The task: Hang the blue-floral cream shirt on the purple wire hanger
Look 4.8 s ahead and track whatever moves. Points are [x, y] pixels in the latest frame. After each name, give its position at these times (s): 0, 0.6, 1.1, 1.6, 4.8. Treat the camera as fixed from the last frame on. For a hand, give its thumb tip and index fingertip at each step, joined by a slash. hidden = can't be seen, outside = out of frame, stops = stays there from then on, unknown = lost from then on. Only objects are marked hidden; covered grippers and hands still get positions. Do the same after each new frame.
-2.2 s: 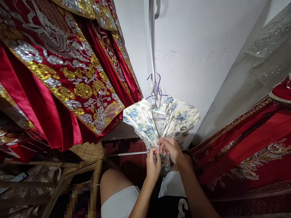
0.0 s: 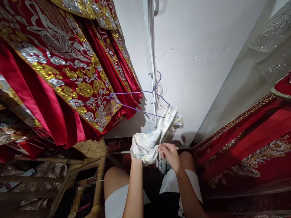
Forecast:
blue-floral cream shirt: [156, 139] [155, 157] [158, 140] [161, 132] [147, 128]
right hand: [159, 143]/[160, 152] [159, 139]/[146, 144] [162, 110]/[162, 113] [175, 113]/[179, 116] [155, 147]/[158, 152]

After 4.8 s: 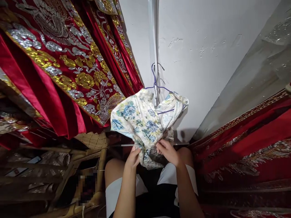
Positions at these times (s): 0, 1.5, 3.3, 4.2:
blue-floral cream shirt: [148, 124] [157, 121] [166, 143] [151, 130]
left hand: [144, 142]/[145, 137] [169, 148]/[168, 150] [165, 144]/[167, 141] [130, 125]/[125, 130]
right hand: [155, 142]/[157, 148] [165, 98]/[163, 102] unknown

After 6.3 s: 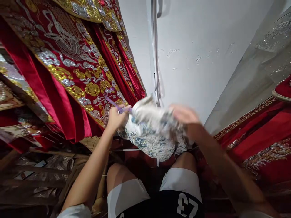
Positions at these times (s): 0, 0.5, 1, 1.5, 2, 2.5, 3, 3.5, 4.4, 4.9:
blue-floral cream shirt: [154, 130] [113, 170] [150, 127] [154, 128] [153, 128] [149, 129] [160, 127] [161, 133] [160, 124] [164, 129]
purple wire hanger: [125, 111] [121, 142] [153, 92] [157, 99] stops
left hand: [129, 106]/[126, 115] [142, 108]/[148, 114] [139, 135]/[143, 133] [152, 150]/[150, 143] [157, 152]/[155, 145] [139, 150]/[133, 147] [159, 152]/[159, 156] [153, 119]/[153, 111] [132, 119]/[132, 120] [143, 132]/[144, 131]
right hand: [173, 116]/[164, 120] [155, 144]/[153, 120] [170, 113]/[174, 94] [176, 140]/[177, 140] [158, 149]/[161, 149] [162, 147]/[161, 149] [159, 118]/[161, 125] [162, 108]/[161, 111] [152, 136]/[153, 138] [160, 144]/[164, 146]

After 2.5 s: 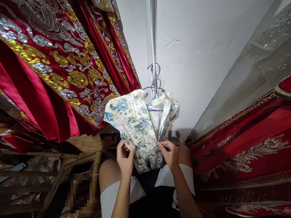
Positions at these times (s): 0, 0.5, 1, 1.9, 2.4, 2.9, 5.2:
blue-floral cream shirt: [145, 126] [157, 124] [159, 130] [156, 121] [160, 126] [150, 153] [154, 131]
left hand: [134, 148]/[128, 145] [156, 149]/[155, 153] [150, 116]/[151, 107] [127, 116]/[127, 117] [138, 129]/[139, 128] [154, 128]/[157, 132] [109, 104]/[121, 105]
right hand: [158, 144]/[158, 147] [156, 115]/[159, 122] [160, 104]/[159, 107] [149, 134]/[150, 135] [157, 142]/[160, 143] [151, 121]/[149, 131] [187, 102]/[183, 102]

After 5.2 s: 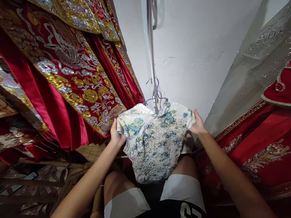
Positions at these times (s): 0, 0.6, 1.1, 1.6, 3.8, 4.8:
blue-floral cream shirt: [156, 138] [150, 134] [144, 128] [144, 134] [155, 135] [152, 142]

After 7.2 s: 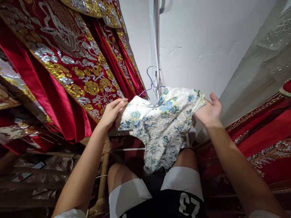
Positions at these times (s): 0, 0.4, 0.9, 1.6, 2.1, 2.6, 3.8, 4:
blue-floral cream shirt: [161, 124] [149, 156] [152, 127] [157, 129] [154, 128] [163, 124] [159, 124] [160, 136]
purple wire hanger: [153, 93] [122, 120] [163, 94] [163, 98] stops
left hand: [126, 102]/[129, 102] [121, 97]/[131, 109] unknown
right hand: [209, 91]/[189, 93] [164, 135]/[154, 120] [183, 115]/[185, 97] [185, 134]/[185, 135] [162, 143]/[162, 152] [163, 123]/[163, 129] [164, 137]/[164, 143] [163, 151]/[166, 158]

